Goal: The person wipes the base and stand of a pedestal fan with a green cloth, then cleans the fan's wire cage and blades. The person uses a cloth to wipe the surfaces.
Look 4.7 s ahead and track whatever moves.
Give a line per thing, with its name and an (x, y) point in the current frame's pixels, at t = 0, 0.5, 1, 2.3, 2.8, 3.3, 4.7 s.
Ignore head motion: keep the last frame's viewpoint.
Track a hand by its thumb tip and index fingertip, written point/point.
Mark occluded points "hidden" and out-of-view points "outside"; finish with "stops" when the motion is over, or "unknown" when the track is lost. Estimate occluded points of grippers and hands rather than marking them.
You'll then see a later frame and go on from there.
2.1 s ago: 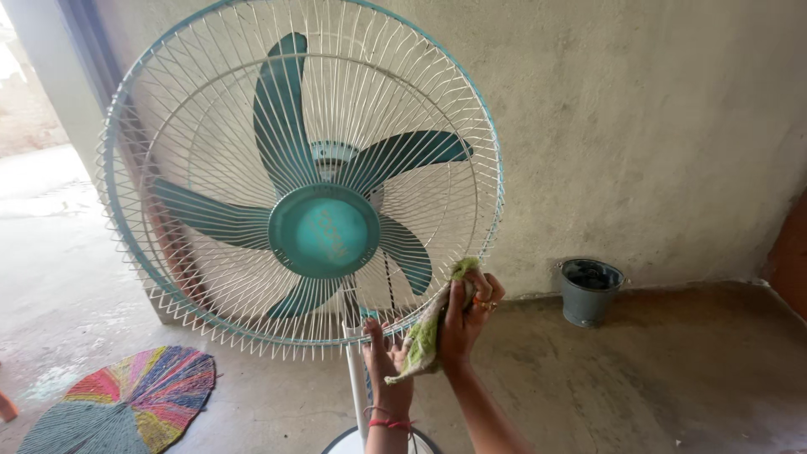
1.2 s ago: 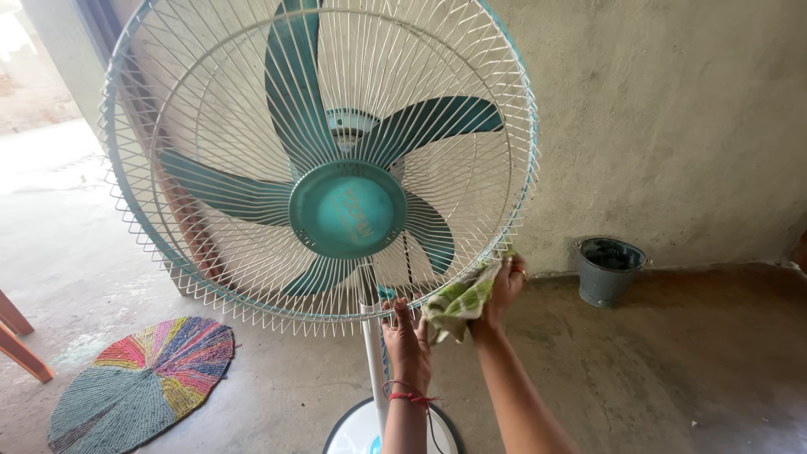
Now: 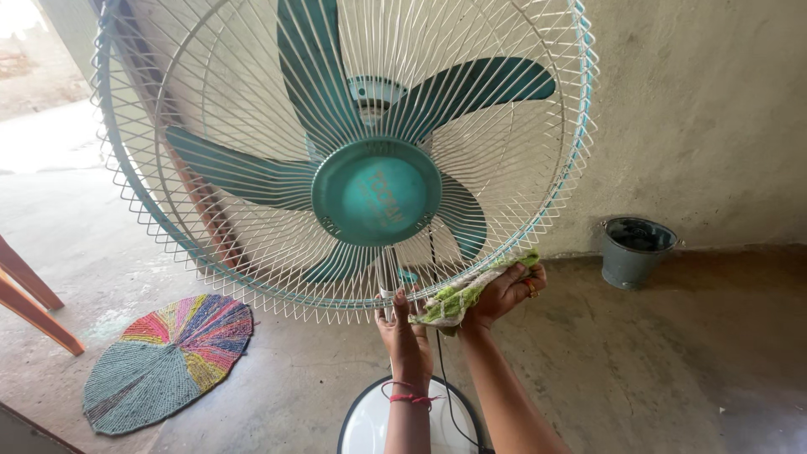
green checked cloth: (464, 294) (468, 311) (441, 308) (413, 322) (417, 312) (419, 327) (408, 332)
teal and white pedestal fan: (376, 192) (368, 190) (374, 191) (377, 193) (390, 188) (391, 191) (399, 188)
left hand: (399, 298)/(383, 292) (391, 298)/(382, 293) (382, 302)/(371, 297) (342, 299)/(324, 305) (351, 306)/(334, 298) stops
right hand: (521, 266)/(526, 262) (509, 270)/(509, 265) (491, 278)/(501, 276) (455, 284)/(479, 289) (484, 286)/(489, 284) (484, 295)/(467, 290) (449, 304)/(440, 298)

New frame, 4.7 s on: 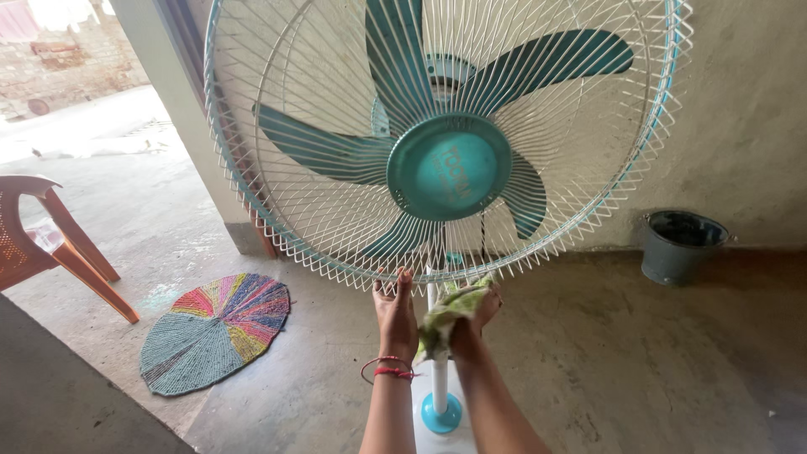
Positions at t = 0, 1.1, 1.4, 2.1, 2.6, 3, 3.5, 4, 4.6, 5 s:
green checked cloth: (451, 310) (436, 297) (442, 300) (413, 305) (431, 298) (428, 303) (431, 310) (410, 288) (407, 317) (410, 338)
teal and white pedestal fan: (449, 168) (469, 169) (469, 166) (485, 161) (493, 165) (491, 165) (497, 155) (498, 160) (495, 160) (495, 153)
left hand: (403, 276)/(382, 276) (399, 275)/(368, 266) (405, 278)/(369, 269) (358, 268)/(326, 259) (371, 265)/(339, 245) (375, 267)/(340, 247) (344, 249)/(302, 240) (349, 244)/(315, 231) (345, 251)/(316, 237) (330, 301)/(327, 283)
right hand: (493, 284)/(483, 278) (496, 288)/(491, 283) (504, 288)/(501, 280) (472, 291)/(486, 289) (461, 270)/(468, 264) (458, 266)/(465, 259) (464, 288)/(466, 287) (433, 260)/(439, 253) (426, 288)/(436, 283) (411, 298)/(415, 280)

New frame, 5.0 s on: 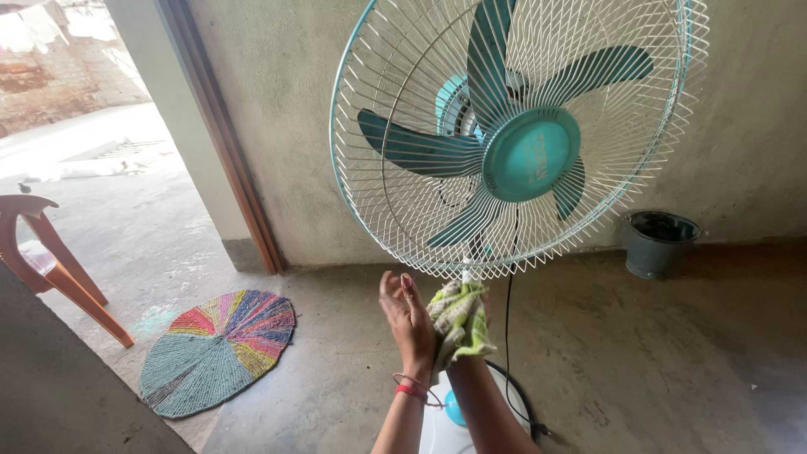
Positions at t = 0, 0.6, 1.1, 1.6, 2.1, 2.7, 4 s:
green checked cloth: (459, 322) (432, 318) (473, 295) (462, 281) (456, 293) (444, 290) (442, 289)
teal and white pedestal fan: (531, 155) (531, 155) (531, 155) (536, 164) (538, 165) (545, 166) (539, 161)
left hand: (406, 282)/(389, 272) (391, 281)/(397, 278) (426, 222)/(328, 218) (415, 233)/(378, 225) (420, 239)/(374, 232) (420, 241)/(383, 229) (389, 227)/(335, 206)
right hand: (460, 285)/(458, 271) (442, 312)/(443, 289) (489, 261)/(485, 255) (475, 249)/(475, 246) (463, 255)/(464, 255) (432, 288)/(457, 272) (417, 300)/(426, 297)

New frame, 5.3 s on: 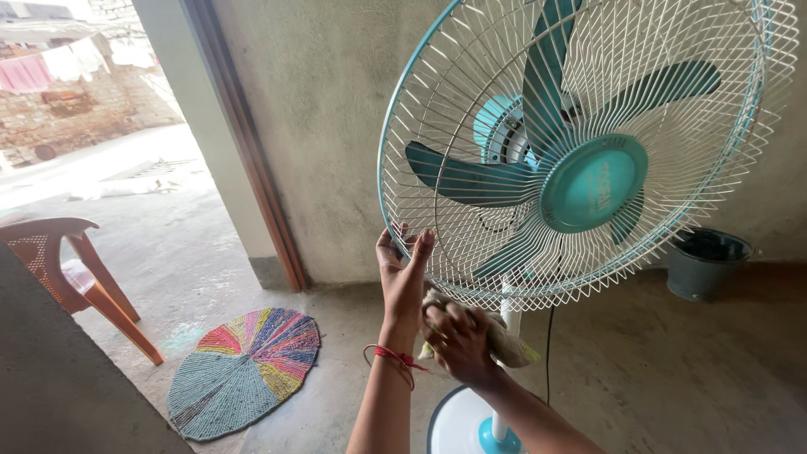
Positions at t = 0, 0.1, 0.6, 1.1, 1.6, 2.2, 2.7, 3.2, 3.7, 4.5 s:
green checked cloth: (477, 329) (472, 330) (470, 303) (478, 314) (436, 295) (456, 278) (449, 286) (433, 250) (449, 252) (441, 225)
left hand: (427, 238)/(403, 227) (427, 236)/(390, 226) (398, 226)/(397, 215) (401, 226)/(399, 217) (380, 193)/(360, 184) (393, 176)/(387, 169) (394, 176)/(384, 169) (344, 162)/(383, 169) (329, 163)/(380, 166) (321, 161)/(376, 162)
right hand: (434, 333)/(424, 320) (440, 322)/(432, 311) (428, 288)/(428, 266) (418, 298)/(410, 285) (421, 289)/(436, 268) (404, 259)/(399, 225) (386, 266)/(372, 240) (405, 236)/(424, 196) (396, 235)/(395, 193) (392, 228)/(372, 208)

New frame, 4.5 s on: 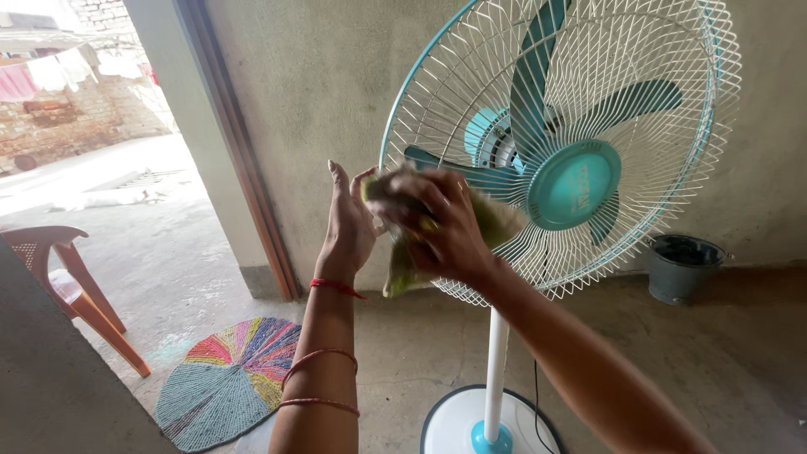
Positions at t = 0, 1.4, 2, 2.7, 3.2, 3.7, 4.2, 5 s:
green checked cloth: (441, 224) (496, 190) (477, 152) (494, 176) (490, 118) (492, 119) (485, 116) (479, 143)
left hand: (329, 169)/(377, 170) (319, 167)/(383, 172) (351, 155)/(384, 175) (351, 165)/(358, 165) (339, 120)/(359, 105) (346, 114)/(375, 114) (366, 112)/(359, 99) (371, 110)/(375, 101)
right hand: (397, 228)/(379, 209) (432, 202)/(418, 190) (399, 189)/(402, 166) (427, 184)/(421, 171) (410, 119)/(399, 99) (414, 145)/(405, 130) (413, 113)/(404, 97) (407, 120)/(409, 101)

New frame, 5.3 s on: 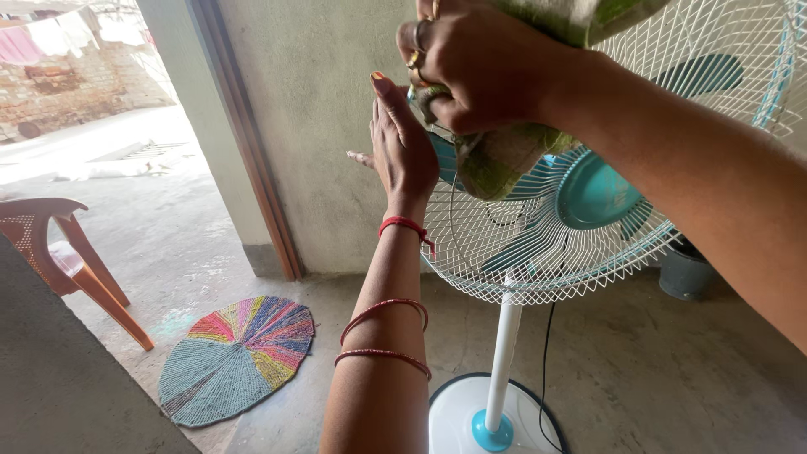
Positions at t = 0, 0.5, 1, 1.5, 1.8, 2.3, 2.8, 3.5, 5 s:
green checked cloth: (517, 107) (578, 123) (530, 115) (539, 119) (567, 148) (571, 76) (578, 76) (599, 10) hidden
teal and white pedestal fan: (603, 187) (613, 188) (600, 188) (603, 189) (606, 187) (621, 180) (625, 181) (624, 173) (624, 173)
left hand: (381, 87)/(387, 76) (393, 69)/(389, 69) (411, 66)/(411, 102) (410, 70)/(414, 107) (405, 71)/(407, 102) outside/(444, 20) (440, 4)/(438, 44) outside outside
right hand: (438, 103)/(430, 84) (499, 142)/(483, 134) (453, 69)/(453, 56) (491, 88)/(484, 91) (540, 107)/(527, 107) (501, 12)/outside (514, 35)/(510, 12) outside outside

